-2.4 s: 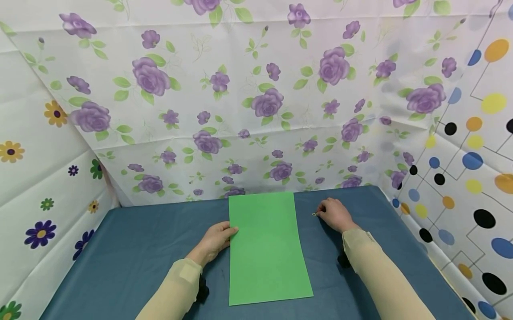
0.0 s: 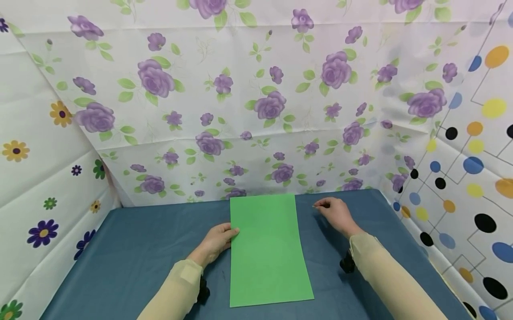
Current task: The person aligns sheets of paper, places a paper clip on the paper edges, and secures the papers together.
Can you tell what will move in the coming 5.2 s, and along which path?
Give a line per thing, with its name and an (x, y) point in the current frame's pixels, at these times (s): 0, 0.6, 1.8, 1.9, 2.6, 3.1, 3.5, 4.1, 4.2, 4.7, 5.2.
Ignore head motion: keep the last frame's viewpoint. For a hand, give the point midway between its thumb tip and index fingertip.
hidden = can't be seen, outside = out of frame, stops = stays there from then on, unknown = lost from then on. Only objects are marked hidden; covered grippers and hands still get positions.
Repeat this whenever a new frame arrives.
small paper clip: (314, 206) (313, 201) (282, 184) (278, 184) (256, 188) (245, 191) (241, 192) stops
right hand: (311, 205) (310, 197) (278, 180) (274, 181) (253, 183) (241, 185) (236, 187) (237, 189) stops

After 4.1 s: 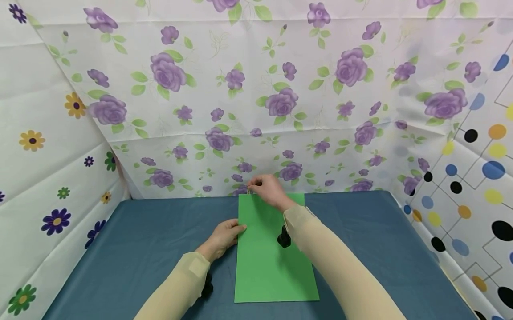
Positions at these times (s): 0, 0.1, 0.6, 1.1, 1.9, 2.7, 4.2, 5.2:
right hand: (245, 186) (245, 186) (245, 187) (244, 188) (246, 189) (250, 192) (251, 195) (284, 181)

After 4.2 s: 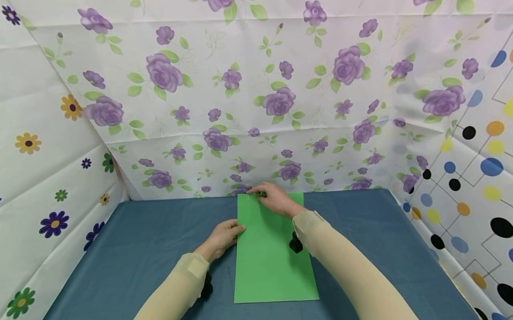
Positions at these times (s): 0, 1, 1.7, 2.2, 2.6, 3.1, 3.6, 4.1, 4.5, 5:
left hand: (245, 222) (244, 223) (244, 223) (244, 223) (244, 223) (244, 223) (242, 223) (237, 231) stops
right hand: (250, 195) (283, 181) (308, 198) (305, 209) (299, 217) (296, 229) (295, 225) (295, 224) stops

